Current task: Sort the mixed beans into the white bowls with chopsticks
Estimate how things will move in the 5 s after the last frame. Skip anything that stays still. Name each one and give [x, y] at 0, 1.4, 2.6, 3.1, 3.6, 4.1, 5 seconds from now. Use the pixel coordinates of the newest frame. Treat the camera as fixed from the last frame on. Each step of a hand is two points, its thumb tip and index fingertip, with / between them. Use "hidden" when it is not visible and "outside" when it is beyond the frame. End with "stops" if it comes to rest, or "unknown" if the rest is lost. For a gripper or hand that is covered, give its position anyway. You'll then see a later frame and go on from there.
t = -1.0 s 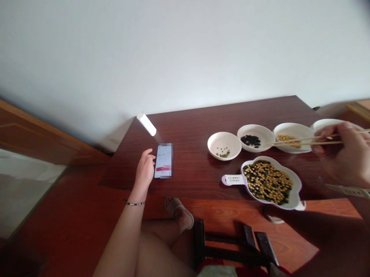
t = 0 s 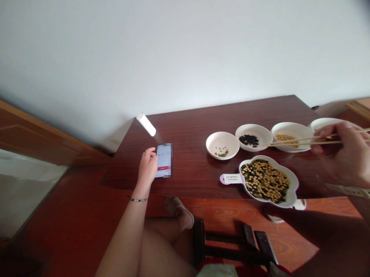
pair of wooden chopsticks: [321, 139] [321, 151] [306, 158] [307, 156] [328, 140] [337, 136] [296, 154]
left hand: [156, 156]/[156, 148] [173, 155]/[155, 144] [238, 177]/[233, 179] [234, 180]/[233, 177] stops
right hand: [332, 129]/[329, 137] [314, 137]/[309, 152] [303, 143]/[298, 159] [304, 139]/[301, 156] [330, 124]/[324, 137] [340, 121]/[328, 135] [292, 141]/[288, 155]

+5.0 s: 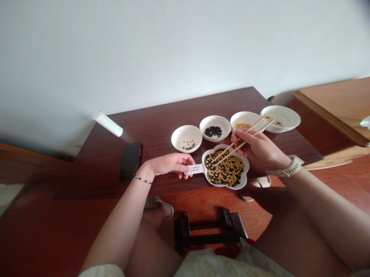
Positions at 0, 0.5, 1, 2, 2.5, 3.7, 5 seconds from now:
pair of wooden chopsticks: [241, 142] [241, 142] [241, 143] [239, 144] [240, 143] [263, 119] [243, 136]
right hand: [237, 130]/[236, 144] [237, 130]/[235, 143] [235, 132]/[233, 144] [234, 133]/[233, 146] [236, 132]/[235, 144] [264, 104]/[259, 117] [237, 126]/[237, 139]

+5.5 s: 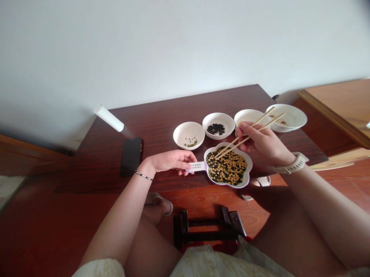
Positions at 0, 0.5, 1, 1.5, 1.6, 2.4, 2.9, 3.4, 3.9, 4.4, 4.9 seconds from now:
pair of wooden chopsticks: [246, 135] [247, 135] [246, 136] [292, 119] [309, 116] [271, 138] [265, 140] [265, 140] [272, 138] [328, 117] [284, 133]
right hand: [241, 124]/[241, 138] [241, 124]/[241, 138] [240, 124]/[241, 138] [292, 105]/[294, 114] [308, 105]/[310, 111] [267, 125]/[261, 138] [263, 128]/[255, 140] [262, 129]/[255, 141] [269, 125]/[264, 139] [335, 100]/[319, 114] [282, 120]/[274, 132]

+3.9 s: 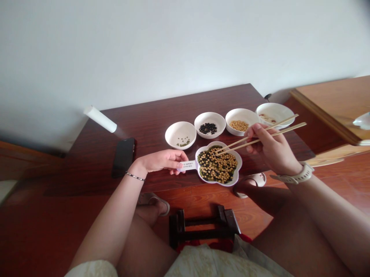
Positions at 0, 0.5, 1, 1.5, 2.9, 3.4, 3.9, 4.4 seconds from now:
pair of wooden chopsticks: [257, 137] [309, 115] [269, 132] [252, 139] [280, 126] [302, 116] [272, 128] [255, 137]
right hand: [254, 124]/[250, 138] [315, 99]/[301, 113] [266, 119]/[260, 130] [250, 127]/[243, 139] [279, 112]/[271, 124] [307, 104]/[297, 113] [268, 116]/[260, 128] [252, 125]/[245, 138]

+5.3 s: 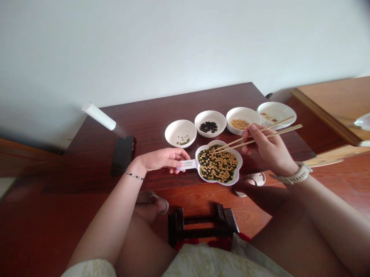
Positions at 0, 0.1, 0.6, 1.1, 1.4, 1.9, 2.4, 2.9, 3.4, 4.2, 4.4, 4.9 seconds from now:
pair of wooden chopsticks: [255, 137] [255, 137] [253, 137] [263, 132] [301, 117] [283, 121] [249, 135] [248, 136] [250, 135] [308, 112] [306, 111] [268, 130]
right hand: [252, 125]/[244, 139] [252, 125]/[244, 139] [249, 127]/[243, 139] [259, 120]/[254, 133] [298, 105]/[291, 115] [282, 109]/[277, 119] [246, 123]/[241, 136] [245, 124]/[240, 136] [246, 123]/[242, 136] [309, 100]/[303, 108] [305, 101]/[301, 108] [260, 119]/[257, 131]

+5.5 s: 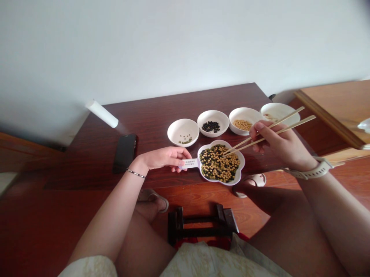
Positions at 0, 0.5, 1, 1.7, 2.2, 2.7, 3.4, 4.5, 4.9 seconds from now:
pair of wooden chopsticks: [266, 134] [268, 135] [267, 135] [264, 137] [277, 130] [315, 113] [259, 138] [259, 137] [269, 132]
right hand: [255, 124]/[254, 139] [255, 128]/[252, 142] [255, 126]/[254, 140] [253, 127]/[250, 140] [268, 118]/[262, 133] [327, 98]/[314, 110] [251, 128]/[249, 141] [250, 128]/[248, 141] [262, 119]/[258, 132]

